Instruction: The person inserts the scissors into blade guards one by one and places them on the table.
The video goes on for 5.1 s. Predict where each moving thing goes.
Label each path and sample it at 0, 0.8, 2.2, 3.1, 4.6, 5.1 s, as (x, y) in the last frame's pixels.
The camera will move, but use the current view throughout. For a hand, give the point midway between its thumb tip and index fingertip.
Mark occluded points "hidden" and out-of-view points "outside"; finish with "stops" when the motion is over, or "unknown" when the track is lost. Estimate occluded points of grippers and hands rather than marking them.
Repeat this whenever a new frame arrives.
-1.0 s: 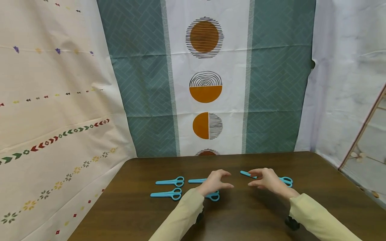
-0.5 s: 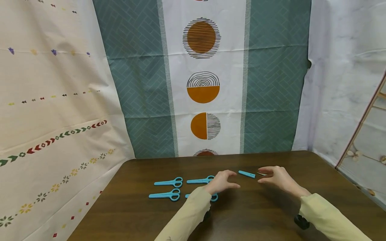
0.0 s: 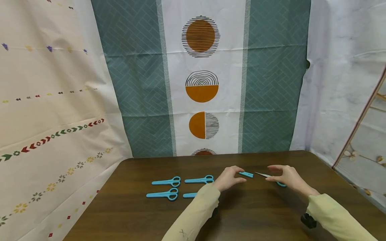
right hand: (266, 173) (274, 175) (277, 180) stops

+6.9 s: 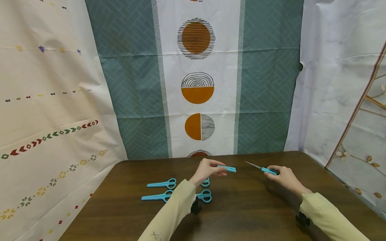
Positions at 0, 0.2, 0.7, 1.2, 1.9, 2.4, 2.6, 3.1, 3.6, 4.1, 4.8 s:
blue-handled scissors: (264, 169) (261, 169) (249, 171) (240, 171) (235, 172) (234, 171) (234, 172) (232, 173) (229, 173) (225, 175) (221, 175)
blue blade guard: (227, 168) (223, 167) (212, 169) (207, 171) (204, 172) (204, 172) (204, 171) (204, 172) (205, 173) (206, 174) (205, 177)
left hand: (224, 168) (219, 168) (208, 169) (203, 170) (199, 171) (199, 171) (199, 171) (199, 172) (200, 172) (202, 175) (201, 178)
right hand: (264, 172) (261, 172) (251, 173) (242, 173) (237, 174) (236, 174) (236, 174) (234, 175) (231, 176) (226, 177) (223, 174)

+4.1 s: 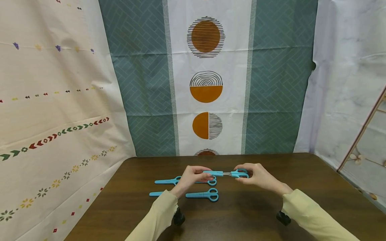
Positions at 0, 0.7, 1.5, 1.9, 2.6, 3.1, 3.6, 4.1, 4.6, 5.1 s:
blue-handled scissors: (233, 174) (228, 174) (228, 174) (227, 174) (225, 175) (225, 175) (230, 174) (234, 177) (239, 181) (241, 190)
blue blade guard: (213, 173) (212, 175) (212, 174) (212, 175) (213, 175) (213, 175) (218, 175) (225, 179) (231, 183) (234, 191)
left hand: (209, 174) (208, 177) (208, 176) (209, 176) (209, 177) (211, 177) (215, 177) (221, 180) (226, 184) (229, 194)
right hand: (234, 176) (231, 174) (231, 176) (230, 176) (227, 178) (227, 177) (233, 176) (237, 178) (241, 182) (243, 190)

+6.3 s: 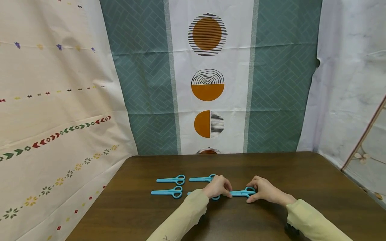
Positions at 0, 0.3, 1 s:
left hand: (231, 195) (230, 195) (223, 181)
right hand: (245, 194) (245, 195) (249, 178)

